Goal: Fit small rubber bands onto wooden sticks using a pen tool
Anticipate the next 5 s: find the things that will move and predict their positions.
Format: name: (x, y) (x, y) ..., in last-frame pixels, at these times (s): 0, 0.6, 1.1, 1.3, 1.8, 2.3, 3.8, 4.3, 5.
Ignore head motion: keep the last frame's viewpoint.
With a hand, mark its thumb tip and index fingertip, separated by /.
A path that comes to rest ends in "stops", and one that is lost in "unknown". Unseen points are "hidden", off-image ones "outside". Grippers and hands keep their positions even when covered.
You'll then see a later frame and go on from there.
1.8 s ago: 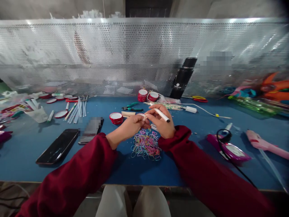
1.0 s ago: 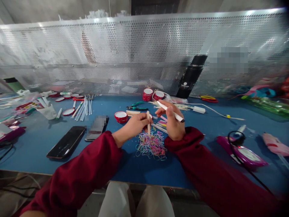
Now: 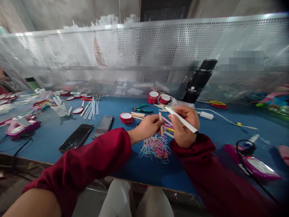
white pen with black end: (182, 120) (178, 124) (175, 124) stops
wooden stick: (161, 124) (157, 126) stops
right hand: (172, 115)/(174, 110) (168, 120)/(169, 121) (167, 120)/(167, 122) stops

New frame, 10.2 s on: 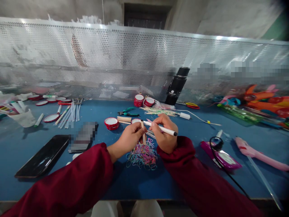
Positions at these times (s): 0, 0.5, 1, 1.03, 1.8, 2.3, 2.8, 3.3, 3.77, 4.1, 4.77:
white pen with black end: (160, 128) (161, 128) (159, 128) (159, 128) (160, 128) (159, 128) (160, 128) (162, 127) (158, 122) (160, 122) (163, 123)
right hand: (153, 123)/(153, 127) (153, 123)/(153, 127) (153, 123)/(153, 127) (153, 123)/(153, 127) (152, 123)/(153, 127) (152, 124)/(152, 128) (153, 124)/(153, 127) (155, 122)/(154, 123) (146, 122)/(149, 117) (146, 122)/(151, 117) (156, 121)/(156, 119)

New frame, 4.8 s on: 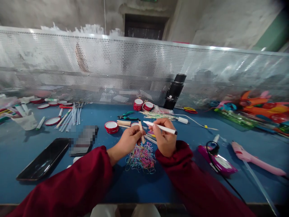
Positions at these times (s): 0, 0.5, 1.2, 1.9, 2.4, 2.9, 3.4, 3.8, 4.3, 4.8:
white pen with black end: (160, 127) (159, 127) (159, 127) (157, 130) stops
right hand: (154, 125)/(154, 124) (153, 125)/(153, 127) (153, 125)/(153, 126) (152, 127)/(152, 127) (152, 128)/(151, 131) stops

